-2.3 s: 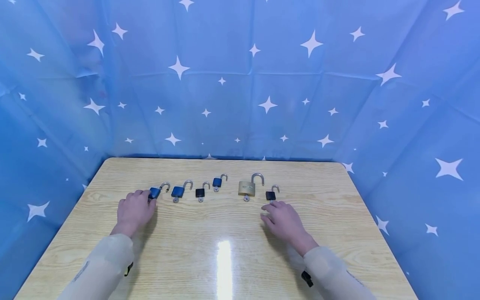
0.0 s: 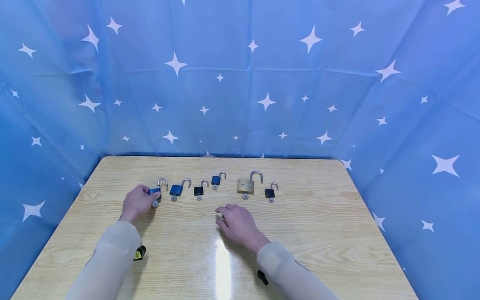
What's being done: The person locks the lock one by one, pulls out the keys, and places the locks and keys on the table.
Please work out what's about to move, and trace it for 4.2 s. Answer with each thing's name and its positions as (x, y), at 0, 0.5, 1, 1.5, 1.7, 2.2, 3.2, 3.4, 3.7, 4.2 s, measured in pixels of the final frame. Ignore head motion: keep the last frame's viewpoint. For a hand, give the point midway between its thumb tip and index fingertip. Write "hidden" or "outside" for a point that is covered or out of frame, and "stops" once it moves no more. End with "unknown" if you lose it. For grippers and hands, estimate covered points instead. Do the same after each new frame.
blue padlock: (156, 193) (184, 192) (211, 200) (223, 208) (226, 211) (229, 212) (234, 212) stops
small silver key: (155, 203) (183, 204) (211, 212) (221, 220) (224, 223) (226, 223) (233, 223) stops
left hand: (159, 195) (188, 193) (216, 201) (228, 209) (232, 212) (235, 212) (242, 215) stops
right hand: (222, 217) (226, 216) (241, 210) (246, 198) (244, 196) (244, 200) stops

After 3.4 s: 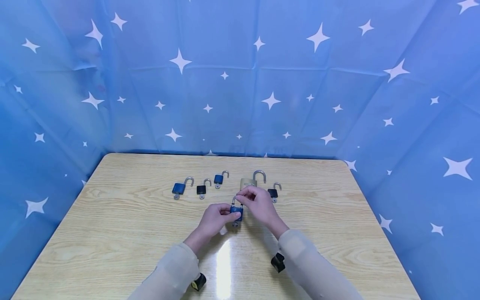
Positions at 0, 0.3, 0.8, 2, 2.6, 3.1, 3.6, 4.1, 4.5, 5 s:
left hand: (245, 215) (246, 214) (246, 216) (247, 213) (246, 214) (244, 215) (242, 210) stops
right hand: (242, 197) (243, 197) (244, 198) (243, 201) (243, 203) (247, 201) (247, 222) (241, 225) (240, 221) (240, 219)

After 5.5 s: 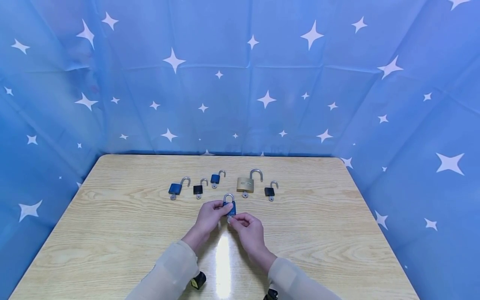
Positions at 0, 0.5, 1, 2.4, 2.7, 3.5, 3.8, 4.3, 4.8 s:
blue padlock: (229, 208) (227, 204) (225, 202) (185, 211) (181, 213) (178, 213) stops
small silver key: (229, 219) (229, 219) (228, 221) (212, 232) (206, 234) (197, 231) (194, 231) (182, 233) (174, 228)
left hand: (237, 207) (235, 203) (233, 201) (190, 212) (186, 213) (183, 209) (183, 210) (179, 206) (171, 202)
right hand: (237, 219) (235, 222) (236, 224) (220, 235) (215, 237) (205, 235) (202, 236) (189, 237) (182, 235)

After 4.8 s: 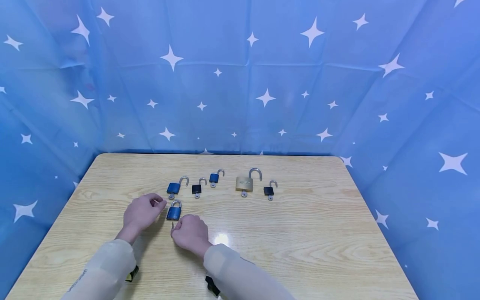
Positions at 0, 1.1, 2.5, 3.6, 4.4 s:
left hand: (170, 202) (169, 202) (172, 187) (180, 190) (179, 191)
right hand: (181, 235) (181, 236) (244, 218) (260, 217) (260, 218)

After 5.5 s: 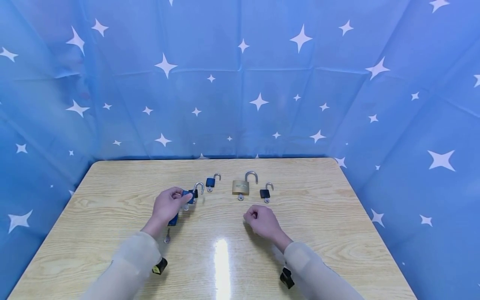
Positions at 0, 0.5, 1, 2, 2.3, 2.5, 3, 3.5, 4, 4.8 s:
blue padlock: (189, 196) (209, 211) (219, 215) (222, 217) stops
small silver key: (185, 208) (206, 222) (216, 226) (220, 227) (223, 229) stops
left hand: (193, 194) (214, 210) (224, 213) (227, 215) (229, 216) stops
right hand: (251, 217) (246, 208) (238, 202) (233, 201) (233, 201) (233, 200) (230, 200) (230, 201) (230, 203) (235, 204)

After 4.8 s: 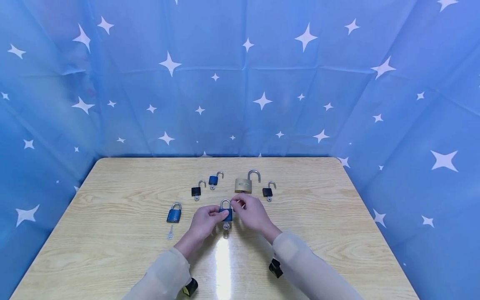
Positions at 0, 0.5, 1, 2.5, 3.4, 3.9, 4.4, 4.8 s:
blue padlock: (226, 214) (225, 210) (225, 210) (225, 210) (214, 210) (201, 215) (195, 216) (195, 217)
small silver key: (227, 226) (225, 222) (226, 221) (227, 225) (224, 234) (221, 235) (218, 237) (216, 237)
left hand: (233, 213) (231, 210) (231, 209) (231, 209) (220, 210) (206, 216) (202, 216) (200, 217)
right hand: (237, 202) (237, 223) (234, 221) (235, 228) (232, 240) (228, 241) stops

